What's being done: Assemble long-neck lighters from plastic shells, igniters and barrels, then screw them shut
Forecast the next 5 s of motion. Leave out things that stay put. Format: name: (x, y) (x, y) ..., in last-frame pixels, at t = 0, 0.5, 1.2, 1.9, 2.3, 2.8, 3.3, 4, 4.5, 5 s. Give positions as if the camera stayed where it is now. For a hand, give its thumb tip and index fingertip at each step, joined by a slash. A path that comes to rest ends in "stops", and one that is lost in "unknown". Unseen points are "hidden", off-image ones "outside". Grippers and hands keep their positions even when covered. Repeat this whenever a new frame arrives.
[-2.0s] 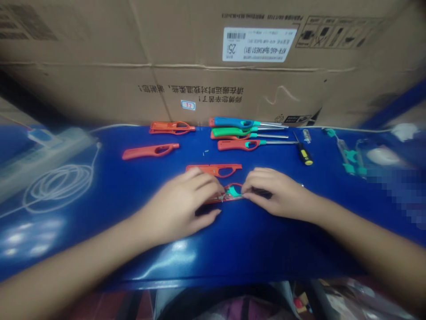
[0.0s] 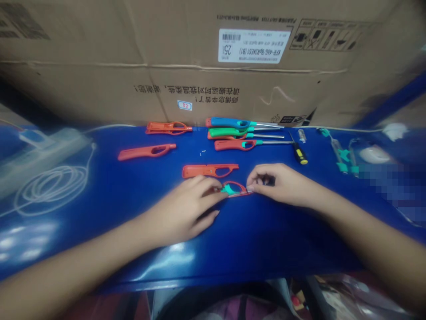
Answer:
red lighter shell half: (210, 171) (210, 171) (211, 168) (220, 185) (217, 191) (217, 191) hidden hidden hidden hidden
left hand: (217, 210)/(231, 197) (209, 195)/(225, 186) (190, 175)/(192, 175) (208, 196)/(209, 181) (203, 201)/(205, 192) (202, 201)/(204, 193) (213, 197)/(211, 193) (219, 207)/(217, 191) (211, 201)/(210, 187) (211, 196)/(217, 185)
right hand: (249, 186)/(248, 189) (249, 182)/(248, 185) (251, 174)/(246, 175) (238, 195)/(233, 179) (235, 198)/(227, 183) (237, 196)/(228, 180) (243, 189)/(246, 187) (241, 202)/(230, 189) (245, 190)/(236, 173) (243, 192)/(238, 180)

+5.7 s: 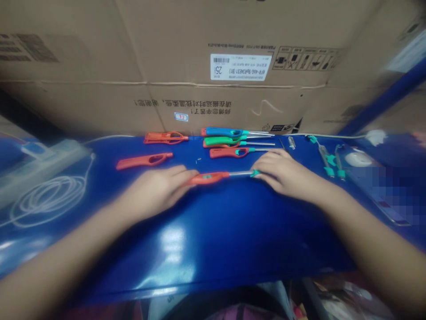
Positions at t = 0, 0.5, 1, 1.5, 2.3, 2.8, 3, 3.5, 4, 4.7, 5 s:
red long-neck lighter: (210, 178) (221, 195) (219, 194) (215, 195) (229, 194) (225, 195) (225, 196) (234, 196) (241, 199) stops
black and yellow screwdriver: (288, 159) (288, 159) (288, 159) (288, 159) (289, 154) (226, 172) (221, 174) (247, 158) (251, 167) stops
left hand: (191, 186)/(197, 177) (199, 196)/(212, 184) (205, 204)/(211, 194) (211, 204)/(206, 209) (203, 200)/(210, 187) (207, 205)/(210, 192) (209, 205)/(212, 192) (217, 209)/(218, 193) (222, 210)/(225, 194) (219, 207)/(222, 205) (219, 206)/(221, 206)
right hand: (255, 175)/(254, 177) (241, 196)/(234, 195) (242, 191)/(236, 189) (239, 194)/(236, 195) (286, 161)/(292, 154) (239, 178)/(230, 168) (232, 181)/(223, 171) (256, 155)/(252, 154) (262, 147)/(252, 158) stops

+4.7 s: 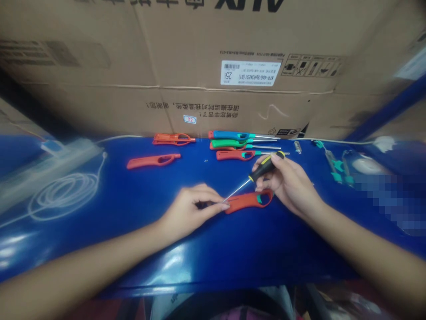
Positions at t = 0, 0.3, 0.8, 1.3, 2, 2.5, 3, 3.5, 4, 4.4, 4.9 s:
red long-neck lighter: (248, 201) (248, 201) (247, 201) (248, 202) (245, 202) (244, 202) (244, 201) (245, 201) (243, 202) (249, 201) (258, 199)
black and yellow screwdriver: (260, 172) (260, 172) (264, 175) (269, 159) (264, 172) (261, 175) (264, 175) (263, 176) (255, 176) (251, 175) (257, 172)
left hand: (227, 208)/(229, 207) (227, 207)/(229, 207) (228, 207)/(229, 208) (226, 206)/(227, 197) (229, 210)/(232, 211) (228, 216)/(237, 195) (228, 212)/(229, 204) (228, 212)/(229, 208) (228, 213)/(229, 205) (236, 214)/(240, 197) (245, 214)/(253, 199)
right hand: (269, 153)/(260, 163) (270, 154)/(261, 164) (273, 168)/(261, 168) (275, 143)/(263, 153) (250, 184)/(267, 151) (248, 187)/(254, 158) (248, 187)/(256, 156) (248, 191)/(257, 158) (245, 190)/(248, 156) (238, 180)/(235, 160) (260, 167)/(242, 158)

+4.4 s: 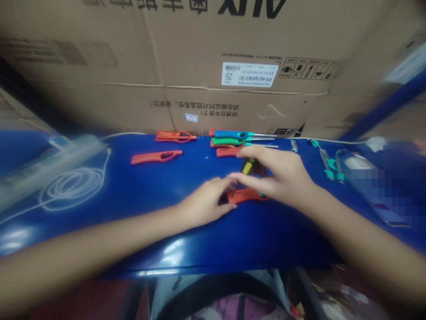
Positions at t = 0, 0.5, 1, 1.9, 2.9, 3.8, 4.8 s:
red long-neck lighter: (246, 195) (255, 193) (254, 193) (254, 193) (254, 193) (254, 193) (251, 195)
black and yellow screwdriver: (248, 168) (253, 166) (255, 167) (262, 170) (260, 168) (258, 171) (263, 172)
left hand: (234, 206)/(238, 191) (243, 206)/(251, 193) (244, 205)/(250, 195) (244, 205)/(249, 196) (244, 205)/(249, 195) (245, 204)/(249, 197) (244, 205)/(248, 199)
right hand: (237, 173)/(234, 156) (257, 162)/(241, 153) (265, 164)/(247, 155) (260, 173)/(247, 150) (255, 173)/(247, 160) (266, 168)/(246, 153) (252, 177)/(248, 162)

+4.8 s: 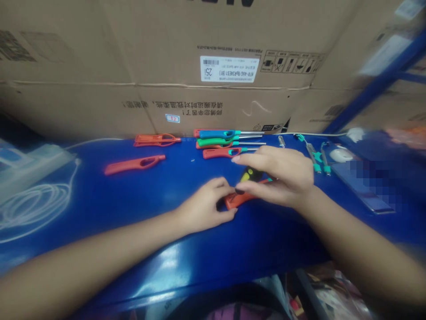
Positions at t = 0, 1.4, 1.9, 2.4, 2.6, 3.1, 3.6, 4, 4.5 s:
red long-neck lighter: (241, 198) (238, 199) (242, 196) (242, 196) (242, 197) (239, 200) (241, 199) (236, 191) (227, 149)
black and yellow screwdriver: (248, 175) (253, 178) (251, 171) (255, 171) (259, 167) (257, 179) (234, 183) (315, 125) (299, 149)
left hand: (235, 209)/(238, 202) (235, 209)/(236, 202) (235, 209)/(240, 198) (235, 207)/(238, 199) (234, 207)/(236, 201) (235, 208)/(237, 202) (236, 209)/(238, 202) (216, 197)/(221, 190) (211, 150)/(211, 149)
right hand: (237, 182)/(231, 165) (241, 185)/(229, 166) (247, 177)/(224, 168) (245, 177)/(221, 157) (240, 182)/(232, 163) (237, 184)/(234, 172) (233, 184)/(221, 177) (296, 126)/(298, 122) (295, 152)/(290, 149)

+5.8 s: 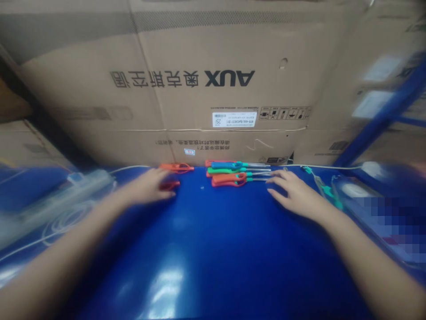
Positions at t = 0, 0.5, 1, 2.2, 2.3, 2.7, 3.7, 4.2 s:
red lighter shell half: (166, 185) (191, 213) (222, 217) (225, 208) (225, 208) (226, 208) (223, 203) (223, 203)
left hand: (175, 192)/(180, 175) (190, 222)/(193, 215) (209, 225)/(215, 213) (210, 216)/(213, 207) (209, 216)/(212, 207) (209, 218)/(218, 211) (208, 219)/(216, 213) (205, 218)/(214, 211)
right hand: (269, 189)/(266, 185) (236, 229)/(224, 209) (243, 226)/(247, 221) (246, 224)/(263, 227) (245, 223)/(263, 227) (242, 219)/(260, 223) (313, 188)/(316, 181) (313, 181)/(319, 178)

